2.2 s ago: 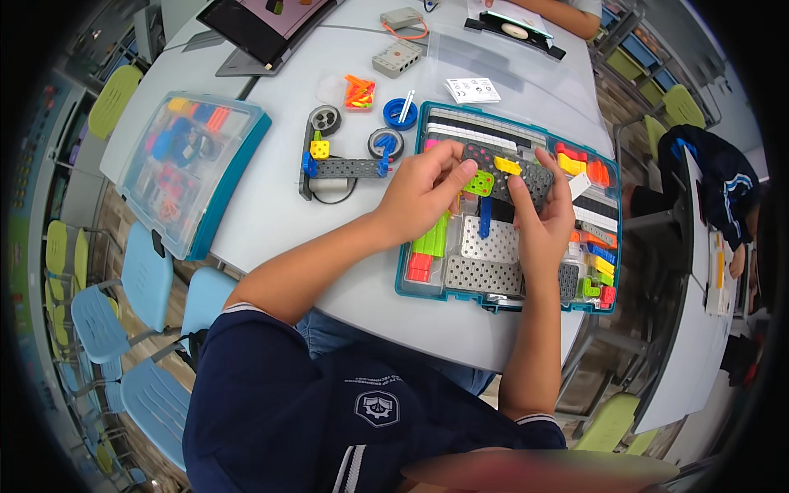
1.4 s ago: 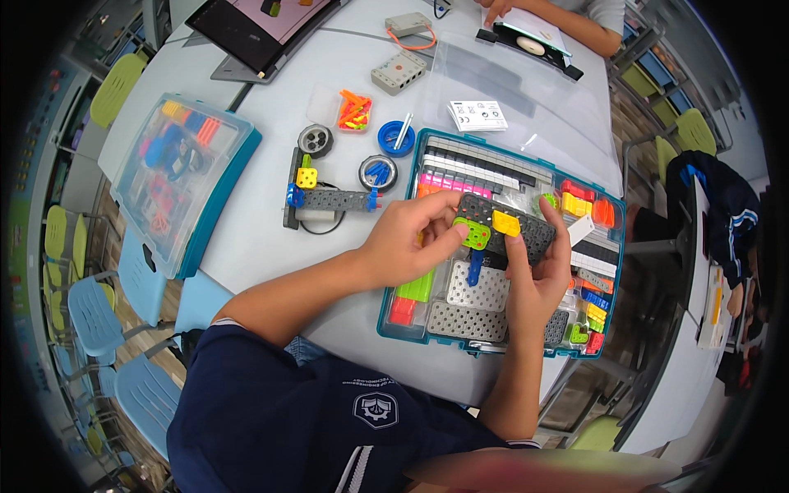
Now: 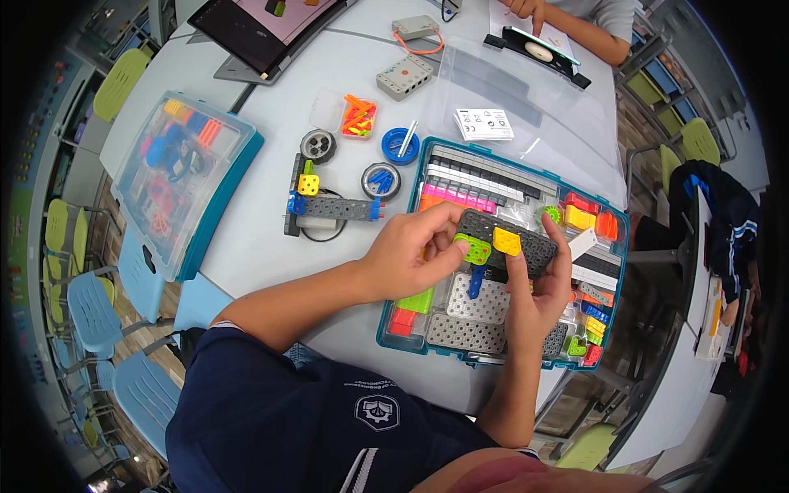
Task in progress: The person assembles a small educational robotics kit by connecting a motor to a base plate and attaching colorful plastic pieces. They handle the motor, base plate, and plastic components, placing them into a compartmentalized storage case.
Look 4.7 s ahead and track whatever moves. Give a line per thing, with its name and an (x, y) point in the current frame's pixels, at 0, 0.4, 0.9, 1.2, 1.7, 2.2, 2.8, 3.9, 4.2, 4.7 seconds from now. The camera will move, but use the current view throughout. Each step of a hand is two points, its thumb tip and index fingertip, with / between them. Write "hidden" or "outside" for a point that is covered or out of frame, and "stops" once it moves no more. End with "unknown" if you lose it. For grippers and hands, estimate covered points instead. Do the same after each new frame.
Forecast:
dark gray perforated plate with yellow and green pieces: (505, 245) (506, 245) (505, 244) (505, 244) (506, 241) (501, 231) (499, 231) (514, 225) (525, 220) (535, 210)
left hand: (464, 251)/(465, 229) (464, 251)/(466, 229) (463, 250)/(467, 228) (464, 250)/(467, 228) (465, 247)/(467, 226) (473, 233)/(464, 219) (478, 240)/(477, 218) (495, 257)/(482, 222) (498, 245)/(503, 219) (489, 232)/(492, 209)
right hand: (512, 252)/(543, 216) (513, 252)/(544, 216) (512, 251)/(543, 215) (512, 251)/(544, 215) (512, 249)/(542, 212) (509, 236)/(537, 206) (507, 236)/(536, 203) (521, 241)/(538, 217) (535, 239)/(553, 209) (564, 235)/(571, 204)

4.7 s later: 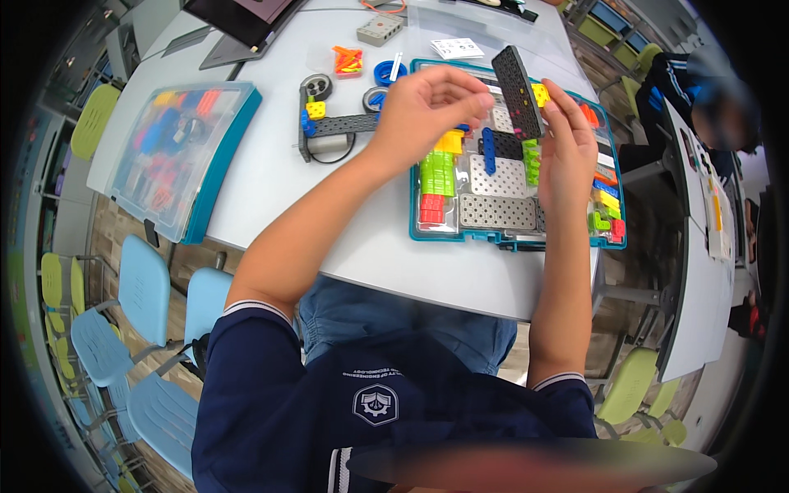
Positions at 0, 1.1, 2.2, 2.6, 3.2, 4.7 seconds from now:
dark gray perforated plate with yellow and green pieces: (519, 92) (493, 80) stops
left hand: (487, 103)/(483, 93) (491, 110)/(485, 106) (495, 111)/(475, 97) (483, 95)/(470, 92) (288, 10)/outside (276, 27)/(263, 9)
right hand: (550, 102)/(546, 82) (544, 98)/(522, 87) (504, 114)/(519, 89) (507, 109)/(520, 97) stops

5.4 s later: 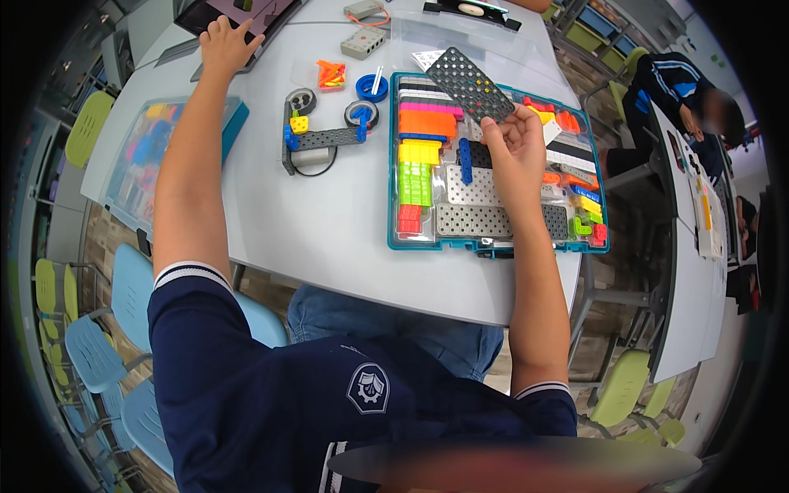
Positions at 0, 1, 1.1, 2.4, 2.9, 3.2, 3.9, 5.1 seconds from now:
dark gray perforated plate with yellow and green pieces: (469, 85) (468, 86) (468, 85) (468, 84) (470, 85) (465, 88) (456, 92) (449, 102)
left hand: (258, 37)/(247, 19) (255, 31)/(245, 18) (257, 35)/(249, 20) (384, 51)/(379, 36) (438, 98)/(433, 73) (433, 113)/(437, 90) (438, 130)/(440, 121) (436, 139)/(437, 133)
right hand: (484, 119)/(501, 106) (483, 120)/(500, 107) (482, 121)/(500, 107) (481, 118)/(501, 105) (480, 117)/(501, 103) (478, 121)/(500, 107) (470, 125)/(493, 108) (474, 125)/(487, 122)

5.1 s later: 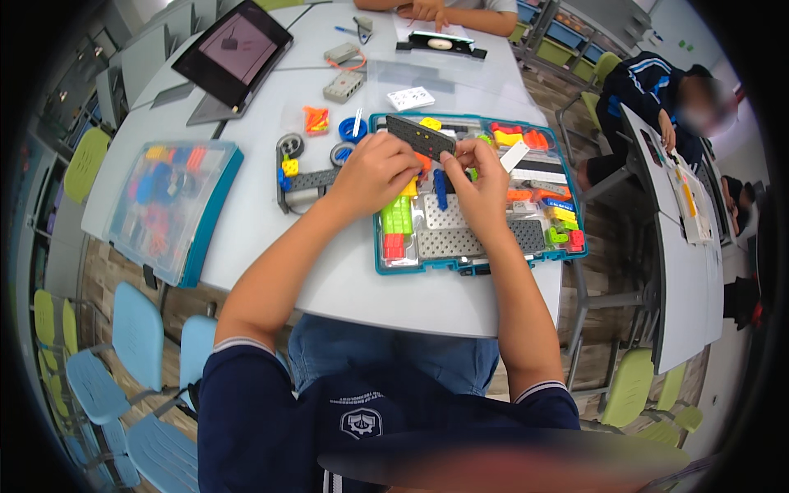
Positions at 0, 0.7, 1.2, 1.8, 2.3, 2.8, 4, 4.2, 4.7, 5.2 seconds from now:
dark gray perforated plate with yellow and green pieces: (422, 137) (495, 119) (492, 121) (491, 121) (491, 121) (492, 121) (467, 127) (463, 131) stops
right hand: (446, 156)/(457, 151) (499, 143)/(510, 149) (497, 144)/(508, 149) unknown

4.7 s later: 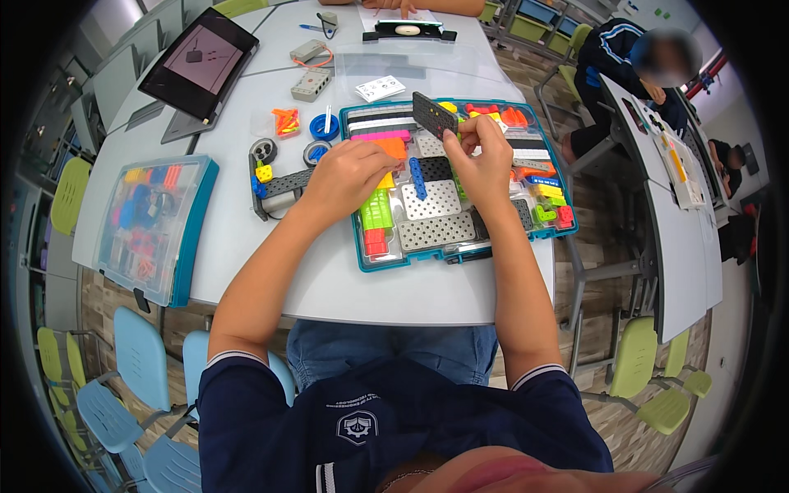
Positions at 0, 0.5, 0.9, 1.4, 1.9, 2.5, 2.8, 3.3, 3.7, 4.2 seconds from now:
dark gray perforated plate with yellow and green pieces: (435, 116) (435, 117) (445, 106) (453, 94) (420, 81) stops
right hand: (448, 134)/(461, 134) (449, 132)/(462, 130) (459, 124)/(472, 124) (471, 107)/(482, 106) (437, 88)/(439, 81) (435, 89)/(428, 81) (433, 94)/(427, 91) (435, 96)/(428, 93) (449, 91)/(435, 84) (449, 90)/(441, 85)

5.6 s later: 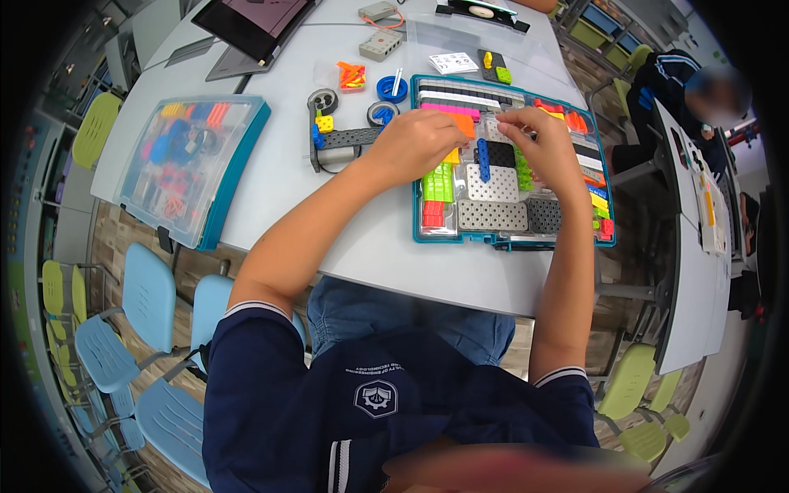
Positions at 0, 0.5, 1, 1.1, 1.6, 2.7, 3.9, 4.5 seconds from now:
gray motor with black cable: hidden hidden hidden hidden hidden outside (393, 47) (414, 66)
left hand: (456, 145)/(460, 142) (454, 141)/(461, 138) (454, 139)/(461, 135) (461, 131)/(465, 125) (415, 2)/outside outside (391, 48)/(394, 33) (401, 70)/(411, 41)
right hand: (503, 126)/(502, 117) (501, 132)/(501, 126) (500, 133)/(499, 126) (500, 133)/(499, 126) (502, 138)/(501, 132) (500, 148)/(498, 138) (484, 125)/(482, 124) (488, 129)/(486, 127)

